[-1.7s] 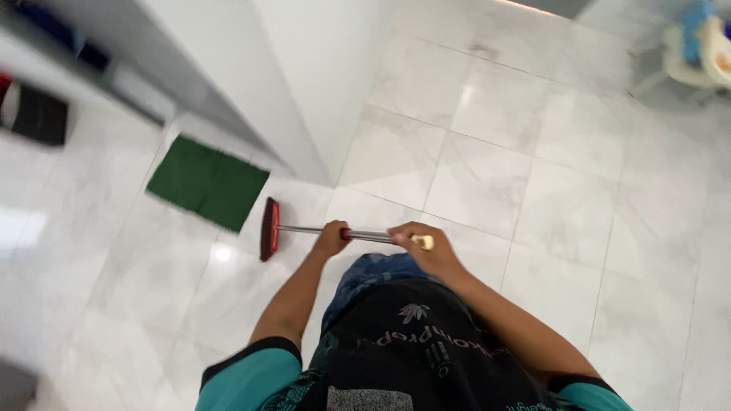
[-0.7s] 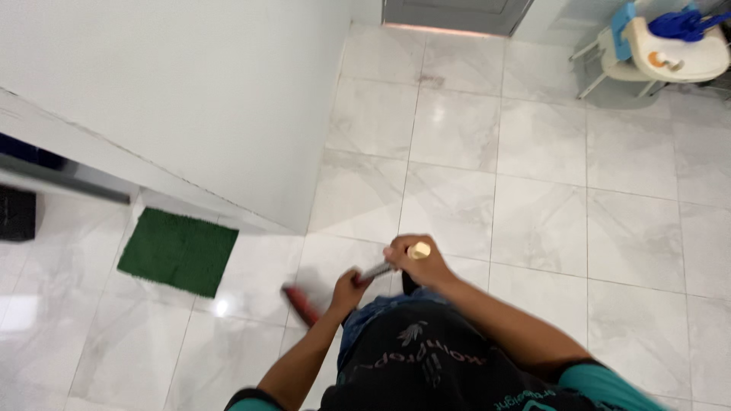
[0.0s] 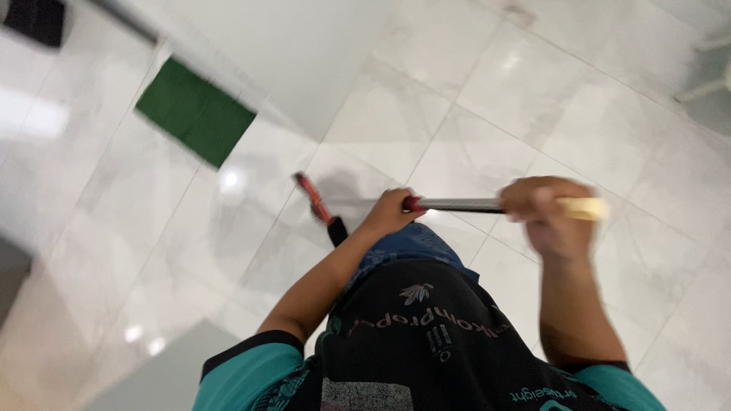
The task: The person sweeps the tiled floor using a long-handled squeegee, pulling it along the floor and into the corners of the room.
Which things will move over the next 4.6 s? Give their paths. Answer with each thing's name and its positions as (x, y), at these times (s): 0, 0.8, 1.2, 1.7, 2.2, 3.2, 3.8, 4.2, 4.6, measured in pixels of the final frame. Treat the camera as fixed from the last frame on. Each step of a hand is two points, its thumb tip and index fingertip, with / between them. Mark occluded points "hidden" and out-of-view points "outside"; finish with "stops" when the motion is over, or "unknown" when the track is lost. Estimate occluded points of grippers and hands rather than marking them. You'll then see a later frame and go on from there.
red broom with long metal handle: (411, 204) (380, 203) (306, 225) (311, 184) (383, 212) (365, 241) (360, 257) (380, 241) (382, 215)
left hand: (425, 214)/(415, 207) (416, 202)/(406, 197) (329, 227)/(324, 217) (324, 181)/(325, 174) (400, 222)/(400, 215) (389, 239)/(380, 235) (374, 260)/(362, 254) (388, 234)/(391, 225) (400, 216)/(390, 209)
right hand: (542, 197)/(532, 219) (453, 253)/(450, 251) (359, 194)/(360, 209) (325, 225)/(324, 227) (410, 246)/(415, 262) (341, 313)/(371, 319) (435, 251)/(434, 262) (363, 279)/(390, 287) (347, 316)/(385, 314)

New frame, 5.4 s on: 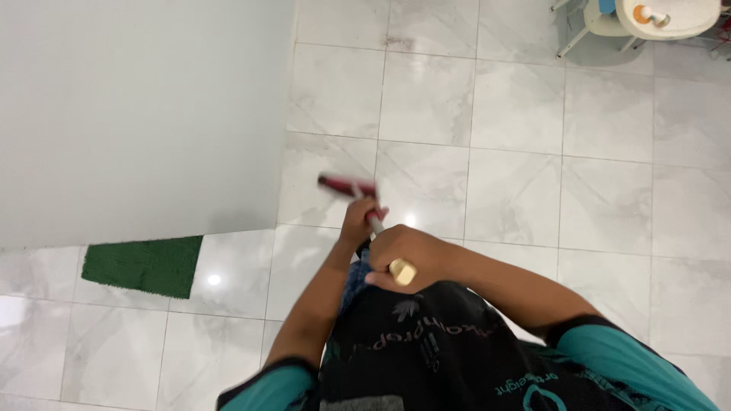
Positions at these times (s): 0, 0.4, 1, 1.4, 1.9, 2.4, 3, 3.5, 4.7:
red broom with long metal handle: (373, 218) (375, 176) (388, 163) (402, 165) (385, 183) (382, 137) (343, 164) (346, 111) outside
left hand: (389, 212)/(376, 216) (396, 181)/(382, 182) (410, 172)/(396, 170) (417, 177)/(400, 182) (390, 191)/(382, 189) (403, 149)/(383, 153) (363, 180)/(356, 175) (375, 139)/(371, 133) outside
right hand: (369, 276)/(401, 272) (407, 234)/(447, 234) (383, 220)/(416, 211) (490, 190)/(533, 187) (418, 191)/(449, 190) (449, 177)/(491, 172) (350, 166)/(379, 170) (413, 66)/(443, 88) outside

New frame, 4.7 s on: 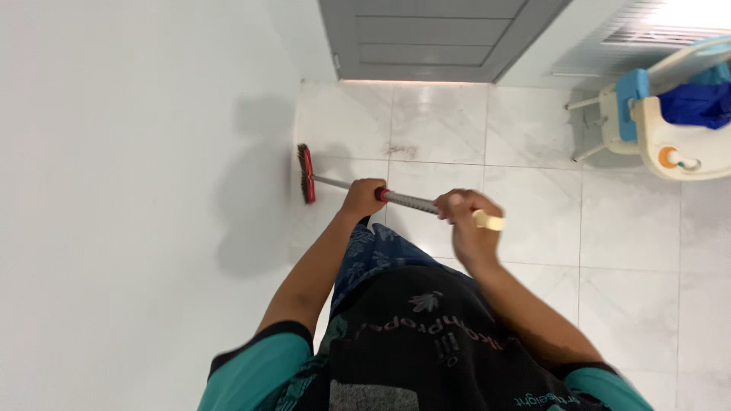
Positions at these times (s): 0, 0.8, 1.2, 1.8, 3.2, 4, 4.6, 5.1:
red broom with long metal handle: (382, 194) (384, 147) (458, 193) (419, 164) (394, 150) (382, 145) (409, 184) (447, 168)
left hand: (389, 198)/(384, 194) (393, 164)/(386, 158) (458, 205)/(462, 198) (421, 170)/(426, 173) (401, 152)/(406, 152) (396, 148)/(398, 151) (414, 188)/(420, 190) (449, 173)/(453, 176)
right hand: (454, 196)/(448, 218) (448, 156)/(442, 167) (571, 264)/(544, 268) (450, 208)/(441, 220) (413, 185)/(414, 200) (422, 194)/(418, 207) (468, 247)/(457, 255) (439, 229)/(458, 237)

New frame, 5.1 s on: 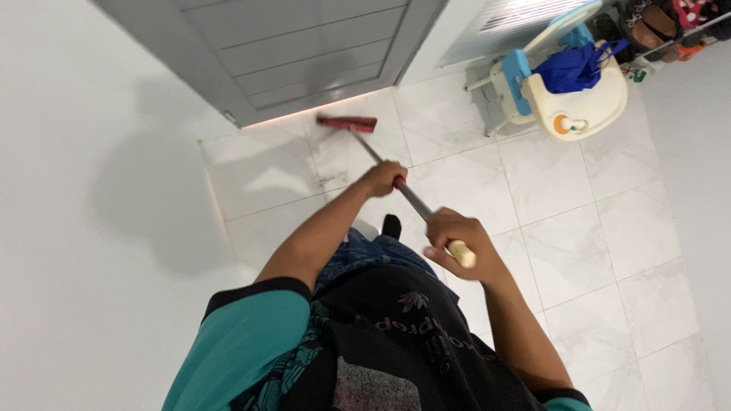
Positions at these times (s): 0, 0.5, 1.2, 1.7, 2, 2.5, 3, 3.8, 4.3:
red broom with long metal handle: (400, 183) (520, 173) (552, 227) (519, 254) (606, 271) (599, 268) (542, 320) (505, 257) (449, 274)
left hand: (395, 180)/(401, 183) (503, 177)/(508, 177) (548, 236)/(532, 227) (513, 255)/(500, 248) (589, 258)/(574, 255) (579, 261)/(559, 258) (508, 289)/(498, 296) (496, 238)/(486, 234) (453, 263)/(440, 262)
right hand: (425, 254)/(443, 256) (594, 249)/(607, 238) (727, 308)/(712, 300) (609, 293)/(616, 307) outside outside outside/(723, 329) (681, 273)/(672, 284) (556, 239)/(559, 257)

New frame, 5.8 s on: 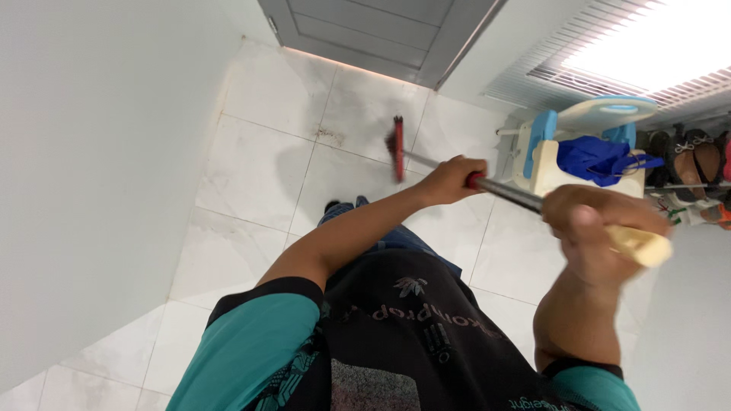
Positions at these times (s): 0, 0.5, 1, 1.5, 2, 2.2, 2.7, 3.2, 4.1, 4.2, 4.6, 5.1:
red broom with long metal handle: (474, 180) (380, 124) (317, 108) (261, 121) (266, 149) (301, 165) (369, 213) (462, 285) (475, 307) (476, 310) (459, 340) (320, 337)
left hand: (486, 191)/(474, 181) (401, 129)/(394, 125) (346, 112)/(338, 106) (292, 121)/(282, 118) (286, 141)/(273, 136) (324, 154)/(309, 148) (383, 189)/(370, 184) (469, 247)/(463, 236) (484, 264)/(478, 254) (481, 265)/(476, 255) (469, 298)/(461, 283) (338, 317)/(328, 311)
right hand: (586, 212)/(577, 235) (313, 158)/(332, 159) (238, 166)/(261, 162) (224, 205)/(243, 196) (268, 236)/(269, 219) (322, 249)/(323, 232) (415, 303)/(423, 283) outside outside outside outside (336, 293)/(353, 299)

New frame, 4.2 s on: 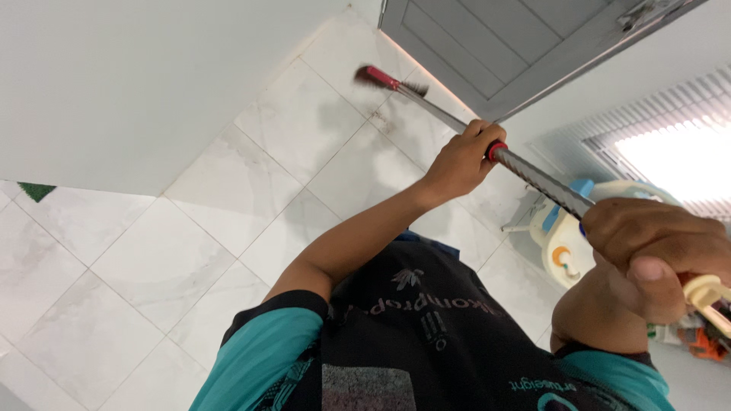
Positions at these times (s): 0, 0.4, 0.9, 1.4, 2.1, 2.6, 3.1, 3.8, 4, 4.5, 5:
red broom with long metal handle: (496, 151) (468, 179) (310, 197) (258, 117) (362, 112) (355, 198) (368, 255) (348, 244) (343, 229) (370, 172) (364, 195)
left hand: (496, 159)/(498, 142) (474, 187)/(472, 168) (326, 205)/(317, 199) (267, 126)/(264, 121) (360, 130)/(365, 130) (350, 201)/(355, 211) (363, 246)/(366, 255) (348, 249)/(350, 250) (342, 239)/(345, 239) (373, 191)/(383, 189) (362, 217)/(364, 215)
right hand: (638, 258)/(645, 276) (608, 265)/(607, 280) (360, 128)/(373, 143) (270, 57)/(274, 65) (399, 142)/(386, 146) (385, 284)/(369, 280) outside (364, 402)/(336, 396) (315, 363)/(294, 363) (317, 126)/(323, 132) (281, 181)/(284, 221)

